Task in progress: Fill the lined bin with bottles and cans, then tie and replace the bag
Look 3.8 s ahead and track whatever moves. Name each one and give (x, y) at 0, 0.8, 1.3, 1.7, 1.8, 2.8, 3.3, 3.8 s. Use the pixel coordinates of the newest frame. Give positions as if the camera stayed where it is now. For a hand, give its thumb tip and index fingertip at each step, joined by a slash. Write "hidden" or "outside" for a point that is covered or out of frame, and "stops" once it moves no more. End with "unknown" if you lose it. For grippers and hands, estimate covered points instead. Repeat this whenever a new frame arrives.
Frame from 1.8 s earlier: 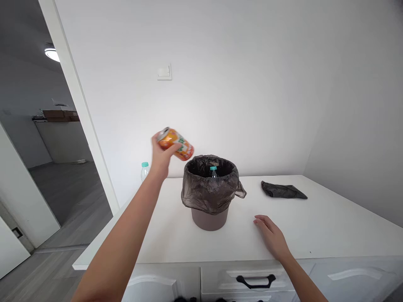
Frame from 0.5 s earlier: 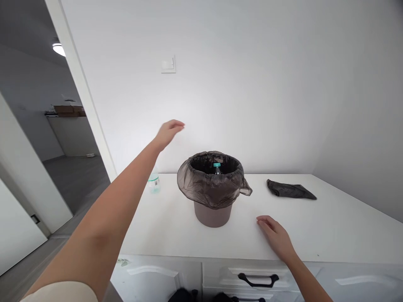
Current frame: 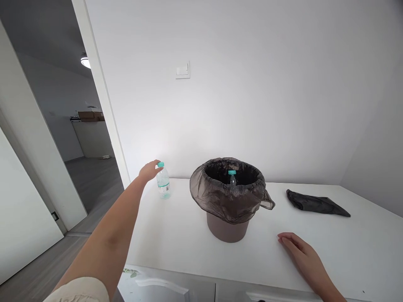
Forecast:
clear plastic bottle with teal cap: (164, 181) (230, 159) (226, 162) (240, 173) (245, 172) stops
translucent dark trash bag with rubbish: (229, 190) (229, 190) (229, 190) (229, 190) (229, 190) (229, 190) (236, 176) (238, 169)
left hand: (165, 169)/(162, 166) (213, 134)/(207, 133) (220, 140)/(216, 139) (238, 169)/(239, 158) (238, 168)/(240, 157) (198, 175)/(207, 182) (198, 152)/(198, 153) (218, 135)/(213, 136)
right hand: (284, 238)/(280, 239) (284, 238)/(279, 239) (284, 237)/(278, 238) (284, 238)/(278, 239) (285, 238)/(279, 239) (261, 183)/(256, 195) (270, 156)/(278, 158) (245, 132)/(246, 134)

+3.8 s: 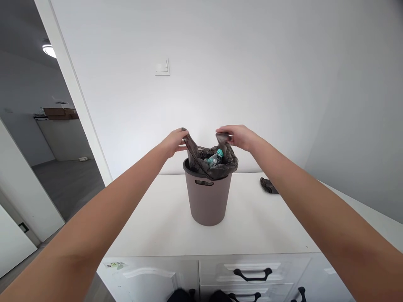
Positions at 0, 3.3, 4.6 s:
translucent dark trash bag with rubbish: (211, 161) (216, 152) hidden
mauve plastic waste bin: (208, 193) (208, 193) (238, 187)
right hand: (218, 130)/(220, 131) (197, 126)/(202, 131) (256, 161)/(261, 162)

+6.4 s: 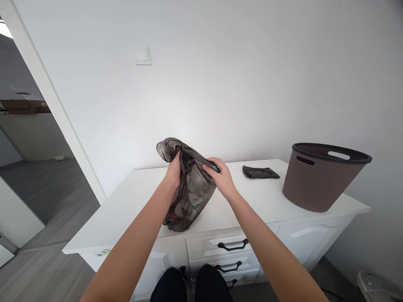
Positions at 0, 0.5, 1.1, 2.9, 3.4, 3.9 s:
translucent dark trash bag with rubbish: (190, 188) (185, 177) (179, 174) (184, 180) (186, 192) (187, 196)
left hand: (184, 145)/(189, 151) (160, 139)/(160, 137) (152, 154)/(163, 143) (129, 153)/(130, 158) (141, 161)/(147, 165) (187, 170)/(180, 155)
right hand: (204, 165)/(206, 161) (211, 138)/(217, 134) (213, 146)/(212, 148) (234, 161)/(237, 162) (230, 158)/(234, 167) (229, 165)/(230, 169)

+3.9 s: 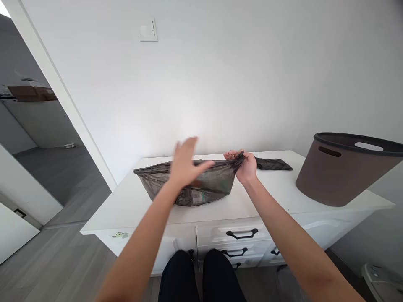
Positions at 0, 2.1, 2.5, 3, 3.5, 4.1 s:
translucent dark trash bag with rubbish: (196, 184) (183, 186) (184, 188) (190, 188) (190, 191) (191, 198)
left hand: (199, 157)/(190, 142) (148, 152)/(159, 156) (178, 183)/(176, 171) (173, 162)/(176, 173) unknown
right hand: (242, 154)/(242, 158) (198, 185)/(196, 188) (196, 187)/(194, 188) (203, 170)/(200, 180) (185, 177)/(195, 188) (191, 186)/(201, 195)

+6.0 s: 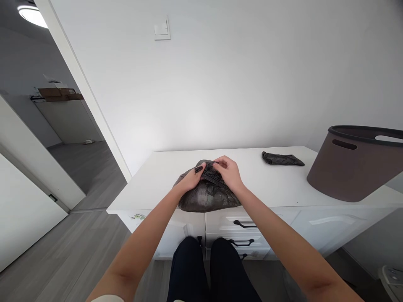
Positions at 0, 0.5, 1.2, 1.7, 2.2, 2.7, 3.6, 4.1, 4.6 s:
right hand: (212, 164)/(213, 165) (207, 179)/(207, 175) (213, 174)/(206, 168) (211, 176)/(208, 170) (211, 173)/(210, 171) (215, 166)/(215, 169) (226, 163)/(229, 168) (198, 167)/(202, 164) (199, 165)/(200, 166)

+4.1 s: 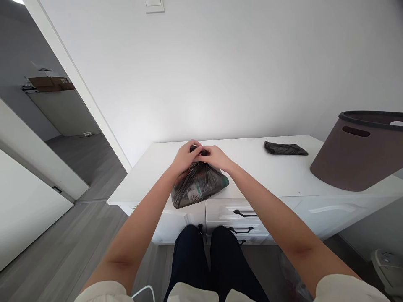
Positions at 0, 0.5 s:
left hand: (200, 146)/(201, 148) (212, 173)/(209, 164)

